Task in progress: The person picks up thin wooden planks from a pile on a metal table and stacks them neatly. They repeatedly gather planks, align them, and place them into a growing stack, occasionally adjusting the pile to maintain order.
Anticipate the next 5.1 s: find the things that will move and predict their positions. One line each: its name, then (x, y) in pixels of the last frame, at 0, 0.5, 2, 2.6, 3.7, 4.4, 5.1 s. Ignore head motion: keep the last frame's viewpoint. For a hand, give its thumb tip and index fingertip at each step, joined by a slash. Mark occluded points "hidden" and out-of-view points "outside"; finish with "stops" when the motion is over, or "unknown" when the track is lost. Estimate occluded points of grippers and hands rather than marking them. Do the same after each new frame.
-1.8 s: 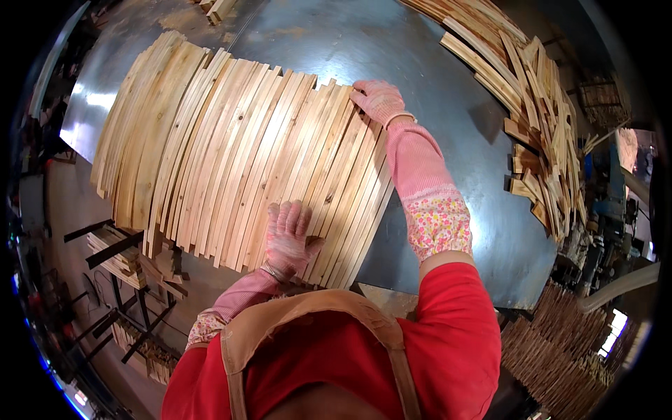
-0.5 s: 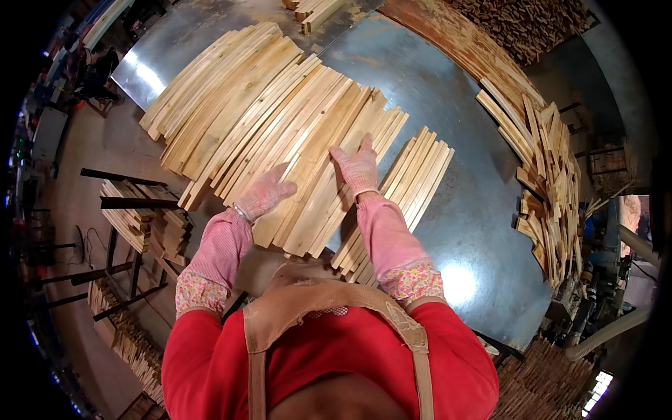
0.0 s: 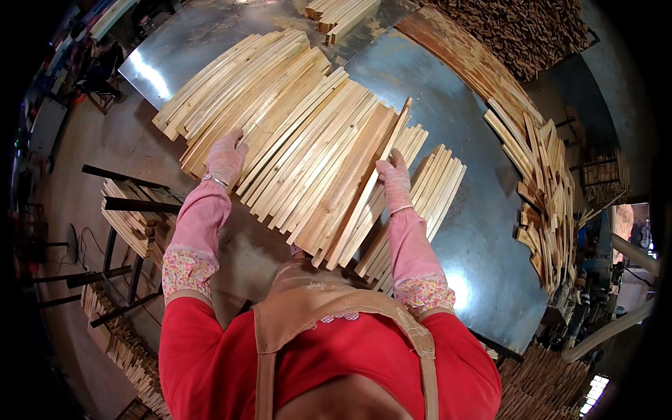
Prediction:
wide pale wooden plank: (370, 184) (319, 185) (272, 140) (272, 140) (272, 140) (272, 140) hidden
wide tan wooden plank: (346, 176) (346, 176) (332, 166) (334, 161) (335, 169) (310, 162) (275, 143)
bundle of thin wooden slats: (427, 199) (427, 199) (406, 218) (406, 217) (407, 217) (409, 218) (403, 218)
left hand: (245, 146)/(240, 132) (299, 151)/(319, 131) (309, 181)/(310, 176) (313, 161)/(342, 176) (323, 178)/(321, 174) (297, 182)/(295, 183) (265, 177)/(257, 152)
right hand: (377, 161)/(388, 151) (318, 152)/(306, 156) (424, 212)/(434, 216) (424, 211)/(436, 214) (426, 210)/(438, 215) (428, 209)/(438, 214) (413, 206)/(425, 204)

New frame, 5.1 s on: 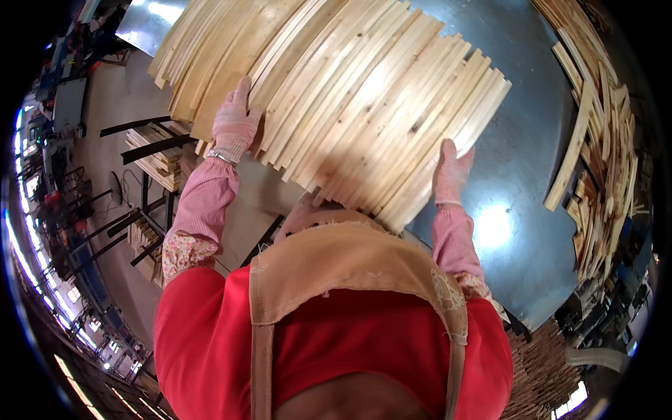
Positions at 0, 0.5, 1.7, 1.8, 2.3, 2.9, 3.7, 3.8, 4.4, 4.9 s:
wide tan wooden plank: (262, 68) (260, 27) hidden hidden hidden hidden hidden hidden hidden hidden
bundle of thin wooden slats: (438, 147) (428, 119) hidden hidden hidden hidden hidden hidden hidden hidden
thin wooden plank: (574, 147) (574, 147) (580, 137) (582, 139) (564, 76) (570, 101) (420, 174) (391, 144) (325, 29) (309, 48)
small bunch of wooden planks: hidden hidden (631, 175) (631, 175) (631, 175) (631, 175) (579, 200) (572, 196) (482, 113) (433, 78)
thin wooden plank: hidden hidden hidden hidden hidden hidden hidden hidden (474, 66) (483, 95)
orange-toned wooden plank: hidden hidden hidden hidden hidden hidden hidden hidden (444, 143) (456, 113)
left hand: (258, 107)/(246, 82) (229, 78)/(222, 56) (438, 104)/(435, 81) (505, 137)/(496, 134) (535, 99)/(532, 85) (554, 97)/(562, 90) (344, 201)/(359, 184) (326, 191)/(335, 169) (286, 77)/(283, 49) (411, 101)/(422, 116)
right hand: (446, 139)/(465, 136) (438, 110)/(452, 115) (545, 175)/(560, 178) (539, 174)/(539, 173) (620, 178)/(618, 179) (612, 166)/(606, 169) (568, 169)/(579, 178) (558, 164)/(577, 176) (452, 162)/(482, 149) (452, 117)/(476, 115)

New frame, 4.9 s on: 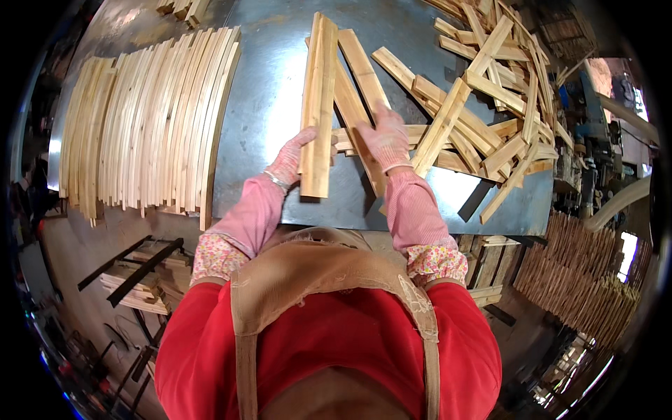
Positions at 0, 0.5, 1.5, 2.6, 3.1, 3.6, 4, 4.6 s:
small bunch of wooden planks: (318, 105) (268, 114) (204, 121) hidden hidden hidden hidden hidden
thin wooden plank: (370, 89) (371, 82) (236, 112) hidden hidden hidden hidden hidden
orange-toned wooden plank: (354, 124) (354, 124) (330, 86) (392, 151) (258, 125) (271, 128) hidden hidden
thin wooden plank: (454, 113) (454, 113) (454, 113) (454, 113) (443, 88) (363, 63) (260, 129) (275, 142)
thin wooden plank: hidden hidden hidden (516, 128) (516, 128) (516, 128) (516, 128) (465, 84)
left hand: (316, 129)/(332, 135) (268, 149)/(271, 149) (236, 192)/(225, 167) (356, 181)/(337, 149) (246, 183)/(224, 166) (355, 135)/(335, 126) (281, 168)/(263, 140) (394, 153)/(374, 122)
right hand: (354, 122)/(374, 108) (382, 107)/(387, 97) (328, 110)/(345, 92) (436, 134)/(441, 119) (455, 103)/(456, 99) (423, 89)/(428, 68) (438, 115)/(446, 93) (457, 42)/(428, 46)

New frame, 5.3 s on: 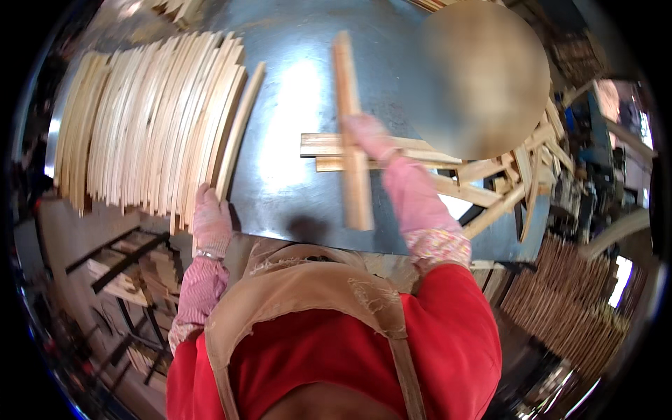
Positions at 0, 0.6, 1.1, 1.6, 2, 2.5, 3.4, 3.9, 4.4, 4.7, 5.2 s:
long pale wooden planks: (373, 146) (373, 146) (370, 150) (238, 141) (212, 157) (212, 157) hidden hidden hidden hidden hidden
long knotty wooden plank: (378, 164) (378, 164) (378, 164) (378, 164) (378, 164) (354, 128) hidden hidden hidden hidden hidden
long tan wooden plank: (494, 213) (494, 213) (488, 235) (435, 141) (258, 195) (146, 130) (143, 137) stops
small bunch of wooden planks: hidden hidden hidden hidden hidden hidden (462, 60) (402, 103) (343, 116) (305, 132) (260, 136)
orange-toned wooden plank: hidden hidden hidden hidden hidden hidden (452, 89) (388, 142) (391, 135) (391, 140) (437, 120)
long pale wooden plank: hidden hidden hidden hidden hidden hidden hidden (424, 119) (390, 154) stops
left hand: (223, 203)/(213, 194) (251, 195)/(238, 165) (331, 179)/(333, 134) (243, 168)/(233, 150) (281, 182)/(268, 174) (143, 158)/(124, 155) (437, 68)/(424, 42) (373, 149)/(355, 142) (328, 169)/(313, 161) (284, 155)/(295, 159) (257, 197)/(252, 184)
right hand: (340, 128)/(341, 126) (416, 189)/(426, 185) (455, 236)/(475, 239) (417, 194)/(439, 173) (361, 183)/(351, 138) (341, 137)/(347, 114) (477, 105)/(464, 107) (404, 156)/(399, 164) (316, 206)/(330, 195) (363, 153)/(394, 134) (259, 190)/(261, 165)

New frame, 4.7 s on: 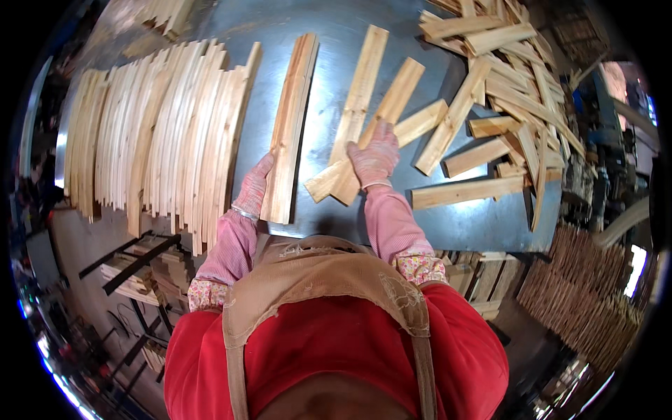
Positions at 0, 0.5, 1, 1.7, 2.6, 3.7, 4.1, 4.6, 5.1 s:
small bunch of wooden planks: (288, 128) (243, 136) (251, 143) (251, 143) hidden hidden hidden hidden hidden
orange-toned wooden plank: (380, 128) (422, 102) (396, 81) (405, 47) (440, 39) hidden hidden hidden hidden
pale knotty wooden plank: (358, 94) (358, 94) (354, 89) (306, 146) (257, 134) hidden hidden hidden hidden
long pale wooden plank: (378, 147) (378, 147) (378, 145) (317, 133) (270, 134) hidden hidden hidden hidden
thin wooden plank: hidden hidden hidden hidden hidden (449, 156) (288, 125) (278, 141) hidden
pair of long wooden planks: hidden hidden hidden hidden hidden hidden (473, 136) (363, 169) (276, 156)
left hand: (272, 152)/(286, 155) (247, 195)/(242, 182) (347, 180)/(338, 145) (332, 211)/(338, 197) (268, 224)/(250, 198) (423, 198)/(418, 176) (280, 181)/(268, 158) (278, 183)/(256, 166) (232, 135)/(221, 119)
right hand: (354, 144)/(384, 122) (253, 189)/(254, 164) (415, 126)/(430, 105) (433, 79)/(432, 48) (374, 163)/(381, 147) (521, 175)/(535, 158) (482, 152)/(482, 133) (341, 152)/(341, 159) (277, 44)/(278, 58)

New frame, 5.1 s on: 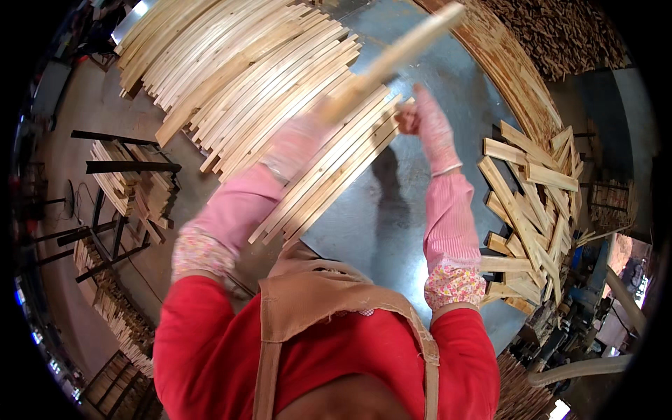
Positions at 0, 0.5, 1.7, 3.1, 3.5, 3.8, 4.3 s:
thin wooden plank: (383, 68) (229, 68) (217, 63) stops
long wooden plank: (514, 215) (514, 215) (476, 156) (402, 162) (402, 162) hidden hidden
pair of wooden planks: hidden hidden hidden (452, 206) (402, 181) (377, 158) (380, 155)
small bunch of wooden planks: hidden hidden (503, 160) (490, 211) (424, 203) (376, 160) (378, 171)
short pale wooden plank: hidden hidden hidden hidden (457, 200) (457, 200) (437, 190)
left hand: (326, 129)/(324, 108) (209, 97)/(202, 78) (387, 196)/(384, 183) (446, 230)/(439, 220) (395, 203)/(384, 187) (354, 197)/(345, 173) (343, 205)/(343, 174)
right hand: (419, 91)/(406, 98) (446, 193)/(465, 177) (499, 156)/(493, 159) (461, 243)/(455, 232) (409, 221)/(403, 212) (325, 223)/(335, 208) (409, 208)/(430, 197)

